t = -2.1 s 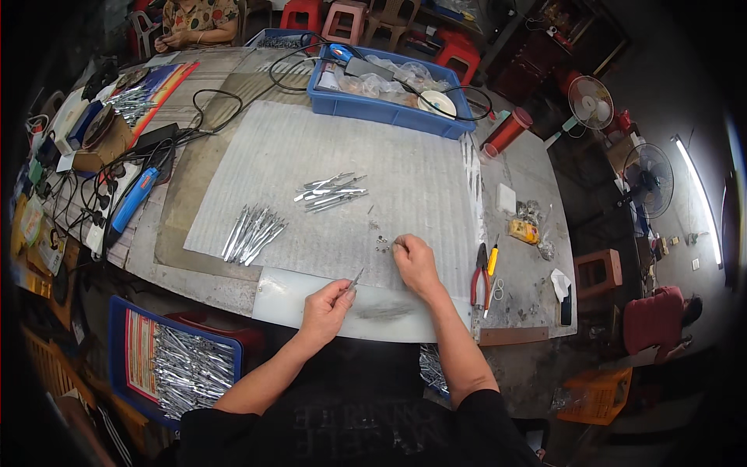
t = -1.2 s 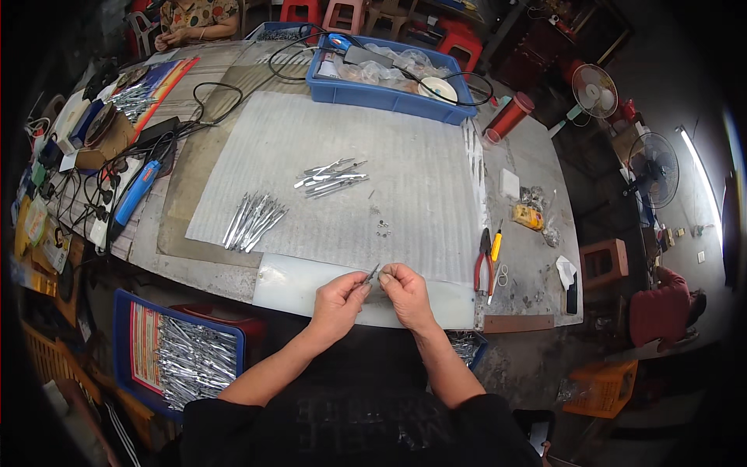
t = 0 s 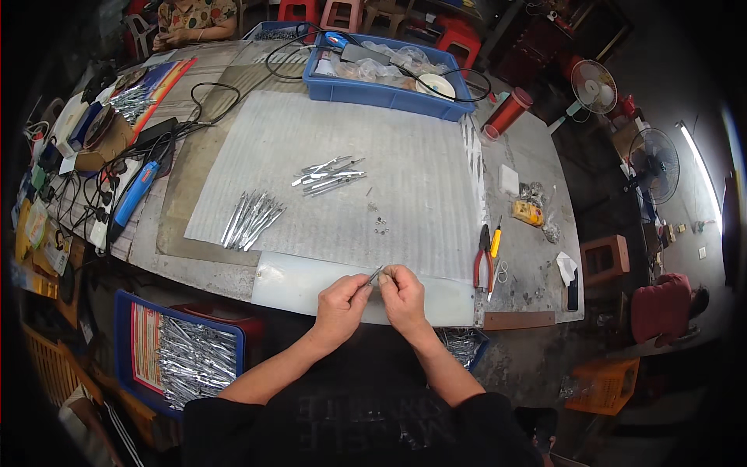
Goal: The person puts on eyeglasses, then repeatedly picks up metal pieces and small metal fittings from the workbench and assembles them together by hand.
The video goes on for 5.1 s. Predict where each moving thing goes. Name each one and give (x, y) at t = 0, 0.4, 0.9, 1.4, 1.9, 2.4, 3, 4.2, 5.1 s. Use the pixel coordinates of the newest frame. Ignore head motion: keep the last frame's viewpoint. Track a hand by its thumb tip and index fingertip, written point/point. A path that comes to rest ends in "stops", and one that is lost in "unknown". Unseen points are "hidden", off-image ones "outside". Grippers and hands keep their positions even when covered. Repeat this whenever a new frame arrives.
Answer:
small round metal fitting: hidden hidden hidden hidden hidden (390, 225) (396, 229) (379, 264) (379, 273)
left hand: (368, 288)/(367, 278) (369, 288)/(367, 279) (369, 288)/(369, 277) (368, 287)/(367, 278) (363, 284)/(362, 277) (362, 285)/(362, 278) (362, 285)/(363, 278) (361, 282)/(365, 262) (367, 288)/(375, 272)
right hand: (383, 275)/(383, 275) (382, 274)/(385, 273) (381, 271)/(377, 274) (385, 266)/(381, 271) (399, 247)/(398, 249) (393, 230)/(393, 227) (399, 231)/(402, 229) (382, 266)/(378, 263) (383, 275)/(378, 272)

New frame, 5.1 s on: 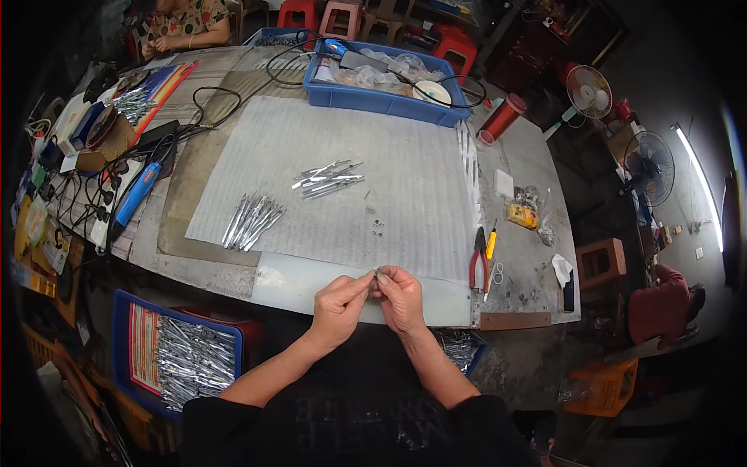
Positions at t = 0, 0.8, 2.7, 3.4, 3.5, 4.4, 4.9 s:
right hand: (381, 275)/(376, 272) (384, 274)/(376, 276) (377, 275)/(377, 273) (383, 270)/(373, 280) (383, 268)/(376, 277) (387, 269)/(376, 276) (392, 261)/(381, 274)

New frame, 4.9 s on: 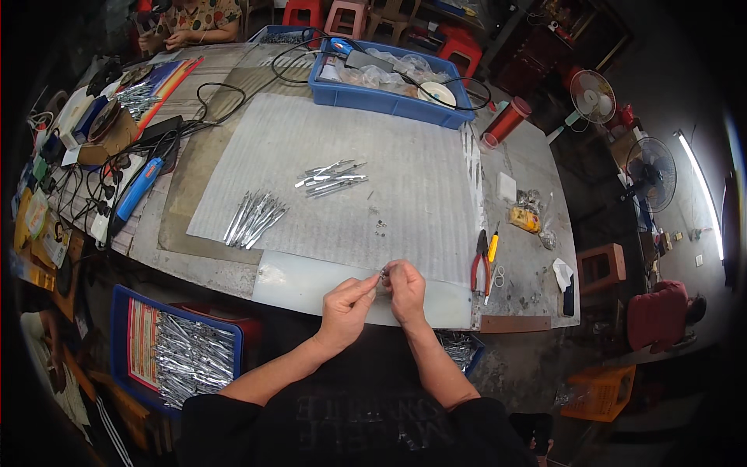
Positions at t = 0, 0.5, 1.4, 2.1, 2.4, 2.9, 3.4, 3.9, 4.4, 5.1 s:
right hand: (395, 262)/(384, 274) (393, 263)/(388, 266) (391, 267)/(384, 269) (385, 274)/(384, 276) (383, 275)/(384, 276) (384, 278)/(387, 278) (383, 279)/(387, 278) (389, 279)/(386, 282) (393, 283)/(389, 285) (393, 287)/(391, 289)

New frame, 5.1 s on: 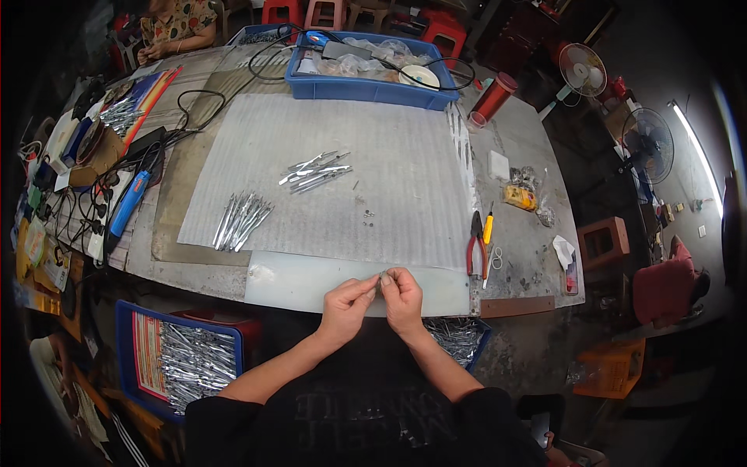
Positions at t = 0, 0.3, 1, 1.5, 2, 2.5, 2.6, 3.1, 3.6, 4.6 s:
slim silver metal piece: (378, 279) (376, 280) (383, 282) (352, 280) (365, 288) (389, 287) (376, 290) (370, 290) (329, 259) (344, 283)
left hand: (374, 293)/(379, 276) (371, 293)/(376, 277) (375, 291)/(382, 276) (344, 287)/(354, 274) (345, 299)/(364, 288) (367, 297)/(383, 289) (357, 302)/(374, 293) (349, 299)/(365, 289) (317, 274)/(332, 265) (332, 291)/(343, 281)
right hand: (385, 277)/(383, 279) (382, 277)/(380, 280) (390, 275)/(386, 279) (428, 267)/(424, 268) (428, 271)/(425, 271) unknown

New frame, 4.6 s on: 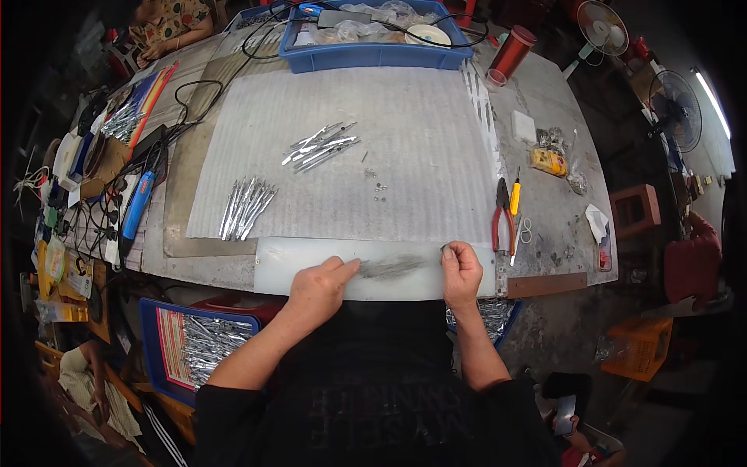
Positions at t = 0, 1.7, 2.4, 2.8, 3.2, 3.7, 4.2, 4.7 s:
slim silver metal piece: (358, 265) (405, 276) (392, 274) (405, 267) (359, 264) (239, 198) hidden hidden
left hand: (345, 274)/(356, 264) (385, 288)/(405, 278) (374, 287)/(392, 277) (385, 280)/(403, 268) (344, 278)/(357, 268) (233, 203)/(234, 197) (272, 172)/(273, 164) (322, 149)/(318, 147)

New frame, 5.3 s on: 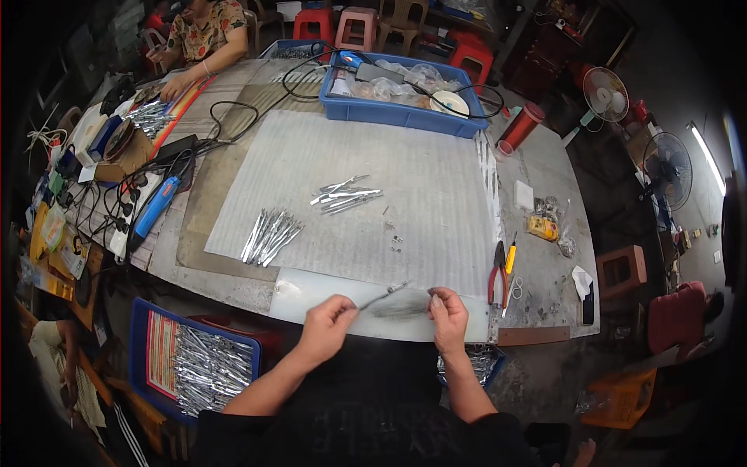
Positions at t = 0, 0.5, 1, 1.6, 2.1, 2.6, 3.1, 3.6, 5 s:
slim silver metal piece: (378, 298) (381, 307) (360, 303) (355, 305) (354, 307) (352, 304) (351, 294) (367, 288) (380, 297)
tiny metal screw fitting: hidden hidden hidden hidden hidden hidden (370, 254) (382, 283) (387, 290)
left hand: (355, 311)/(353, 311) (373, 316)/(378, 309) (351, 315)/(355, 310) (346, 316)/(351, 312) (345, 318)/(351, 312) (344, 316)/(349, 309) (341, 307)/(350, 299) (362, 296)/(367, 288) (378, 307)/(377, 297)
right hand: (434, 297)/(431, 291) (392, 291)/(387, 288) (366, 256)/(365, 252) (366, 255)/(365, 252) (369, 257)/(369, 253) (370, 261)/(368, 259) (372, 259)/(373, 256) (383, 287)/(382, 289) (388, 292)/(391, 291)

